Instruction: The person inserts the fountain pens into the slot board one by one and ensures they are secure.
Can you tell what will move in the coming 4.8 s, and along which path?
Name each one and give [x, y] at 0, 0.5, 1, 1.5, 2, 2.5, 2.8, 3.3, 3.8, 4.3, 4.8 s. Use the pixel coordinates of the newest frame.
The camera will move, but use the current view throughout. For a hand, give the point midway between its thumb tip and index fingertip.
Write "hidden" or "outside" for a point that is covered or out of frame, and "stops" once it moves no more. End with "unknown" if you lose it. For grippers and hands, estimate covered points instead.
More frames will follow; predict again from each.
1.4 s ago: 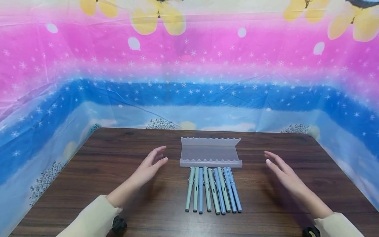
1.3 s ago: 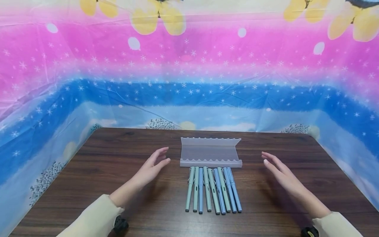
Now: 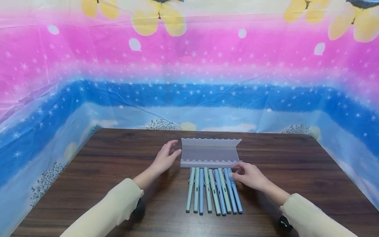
blue fountain pen: [235, 190] [236, 190] [238, 192] [241, 194] [240, 187] [239, 177] [241, 170] [241, 156] [240, 146] [238, 141] [239, 144]
left hand: [176, 144] [180, 138] stops
right hand: [225, 169] [224, 169] [225, 170] [225, 172] [226, 164] [229, 155] [232, 149] [235, 137] [234, 129] [233, 124] [232, 128]

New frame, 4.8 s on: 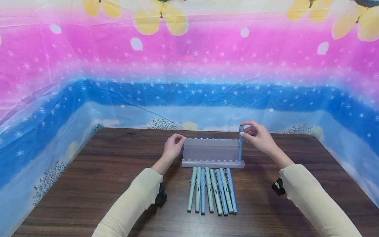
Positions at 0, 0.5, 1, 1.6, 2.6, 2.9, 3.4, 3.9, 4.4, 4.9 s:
right hand: [234, 128] [235, 130] [233, 130] [233, 129] [237, 131] [236, 135] [231, 150] [227, 163] [223, 169] [222, 170]

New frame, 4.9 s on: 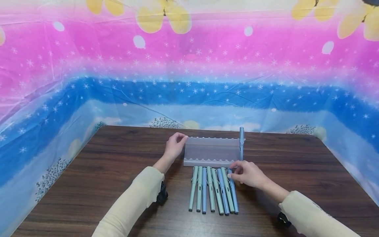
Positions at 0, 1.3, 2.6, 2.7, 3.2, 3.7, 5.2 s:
blue fountain pen: [233, 190] [243, 191] [239, 160] [239, 157] [237, 146] [238, 141] [235, 145]
right hand: [223, 170] [224, 170] [231, 141] [232, 138] [232, 128] [233, 125] [230, 133]

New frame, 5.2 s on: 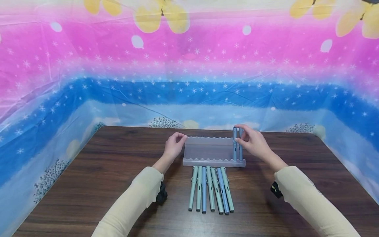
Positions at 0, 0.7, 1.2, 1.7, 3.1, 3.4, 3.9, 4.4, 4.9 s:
right hand: [229, 132] [229, 131] [229, 131] [229, 131] [224, 152] [223, 161] [221, 167] stops

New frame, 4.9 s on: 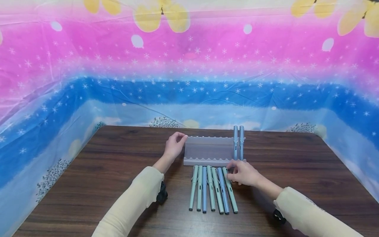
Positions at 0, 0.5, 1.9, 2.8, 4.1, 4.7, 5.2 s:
pale green fountain pen: [230, 190] [233, 192] [239, 190] [238, 165] [232, 142] stops
right hand: [221, 170] [220, 172] [221, 171] [225, 145] [227, 127] [224, 130] [224, 131]

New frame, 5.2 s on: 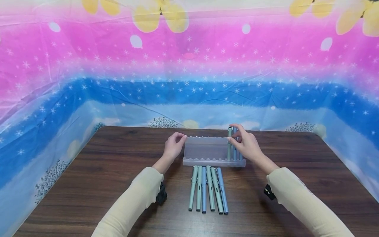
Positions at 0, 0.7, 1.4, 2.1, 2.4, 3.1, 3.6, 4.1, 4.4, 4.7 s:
blue fountain pen: [223, 191] [223, 191] [223, 191] [223, 191] [223, 191] [223, 191] [222, 191] [227, 192] [228, 193] [230, 193]
right hand: [223, 131] [223, 132] [223, 131] [225, 135] [224, 146] [218, 166] [213, 169] [215, 171] stops

